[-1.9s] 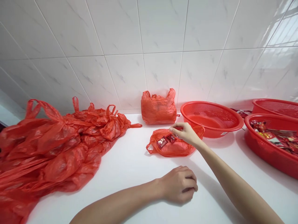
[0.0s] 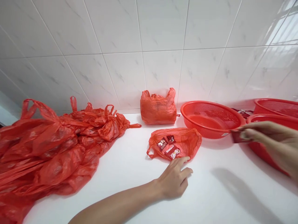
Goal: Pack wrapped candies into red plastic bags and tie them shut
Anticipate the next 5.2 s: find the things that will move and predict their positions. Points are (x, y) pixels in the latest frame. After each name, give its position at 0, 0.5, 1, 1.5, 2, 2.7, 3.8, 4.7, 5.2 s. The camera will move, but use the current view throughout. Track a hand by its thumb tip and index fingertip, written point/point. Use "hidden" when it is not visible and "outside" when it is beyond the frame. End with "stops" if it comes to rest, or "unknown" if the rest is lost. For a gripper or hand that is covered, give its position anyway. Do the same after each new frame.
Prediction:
red plastic bag: (175, 144) (175, 144) (176, 147) (177, 147) (177, 146) (188, 153) (190, 143) (187, 146) (185, 146)
left hand: (185, 178)/(192, 175) (187, 180)/(193, 178) (163, 163)/(170, 155) (156, 152)/(160, 149) (149, 120)/(147, 115) (199, 125)/(199, 109) (158, 106)/(151, 95) (168, 116)/(165, 118) (162, 115)/(158, 118)

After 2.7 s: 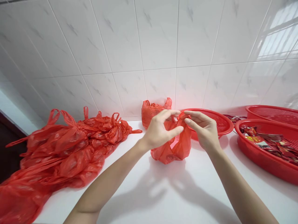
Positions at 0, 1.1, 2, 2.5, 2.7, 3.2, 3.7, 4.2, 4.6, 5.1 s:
red plastic bag: (171, 145) (177, 141) (176, 144) (174, 144) (174, 141) (178, 147) (174, 149) (171, 149) stops
left hand: (181, 126)/(180, 114) (152, 112)/(148, 105) (160, 120)/(159, 123) (156, 120)/(154, 122) (156, 120)/(153, 123) (160, 121)/(158, 126) (165, 120)/(162, 120) (159, 116)/(158, 113) (158, 118)/(156, 117) (149, 122)/(154, 121)
right hand: (185, 119)/(184, 113) (199, 114)/(196, 124) (202, 118)/(196, 124) (191, 124)/(190, 126) (196, 122)/(194, 126) (199, 123)/(200, 133) (186, 125)/(192, 137) (182, 126)/(189, 138) (185, 125)/(190, 139) (185, 125)/(190, 139)

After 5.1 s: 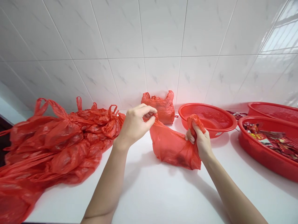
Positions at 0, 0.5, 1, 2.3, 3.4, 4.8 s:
red plastic bag: (175, 147) (175, 146) (172, 150) (173, 150) (172, 146) (177, 154)
left hand: (153, 116)/(157, 115) (154, 117)/(153, 120) (159, 107)/(163, 110) (180, 127)/(182, 128) (173, 121)/(173, 123) (192, 139)/(186, 113)
right hand: (192, 121)/(196, 136) (193, 120)/(196, 135) (192, 121)/(195, 135) (181, 129)/(180, 138) (185, 130)/(183, 129) (185, 129)/(187, 119)

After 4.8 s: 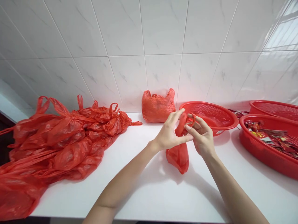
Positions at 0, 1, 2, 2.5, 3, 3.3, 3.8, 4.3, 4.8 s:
red plastic bag: (178, 151) (161, 141) hidden hidden hidden hidden hidden hidden hidden
red bag stuffed with spare bags: (158, 108) (158, 108) (158, 108) (163, 106) (163, 110) (162, 108) (167, 105) (170, 105) (162, 115)
empty red plastic bag: hidden hidden hidden hidden (158, 105) (157, 106) (150, 98) (142, 100) (155, 137)
left hand: (193, 136)/(187, 111) (166, 104)/(164, 118) unknown
right hand: (186, 126)/(188, 116) (168, 140)/(166, 135) (166, 152)/(162, 154) (166, 153)/(161, 155) (166, 151)/(160, 145) (168, 146)/(166, 135) (168, 147)/(165, 135) (168, 145)/(168, 133) (167, 147)/(170, 126)

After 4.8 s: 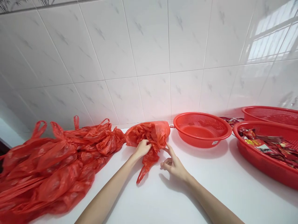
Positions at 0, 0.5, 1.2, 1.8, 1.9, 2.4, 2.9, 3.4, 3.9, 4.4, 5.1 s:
red bag stuffed with spare bags: (148, 133) (151, 124) stops
empty red plastic bag: (150, 154) (154, 135) (170, 147) (160, 140) (160, 142) (153, 151) (166, 193) (161, 167) (160, 149) (161, 148) (163, 152)
left hand: (151, 144)/(154, 145) (152, 128)/(155, 122) (165, 137)/(164, 136) (138, 132)/(138, 133) (140, 133)/(140, 133) (143, 128)/(143, 131) (162, 143)/(165, 148) (149, 143)/(149, 139) (149, 137)/(149, 137) (154, 150)/(158, 141) (158, 159)/(165, 165)
right hand: (162, 164)/(164, 140) (163, 167)/(163, 141) (167, 149)/(167, 142) (176, 144)/(175, 143) (174, 148)/(175, 143) (165, 160)/(165, 156) (166, 154)/(165, 149) (176, 145)/(179, 140) (156, 163)/(157, 163) (177, 151)/(178, 143) (169, 161)/(166, 142)

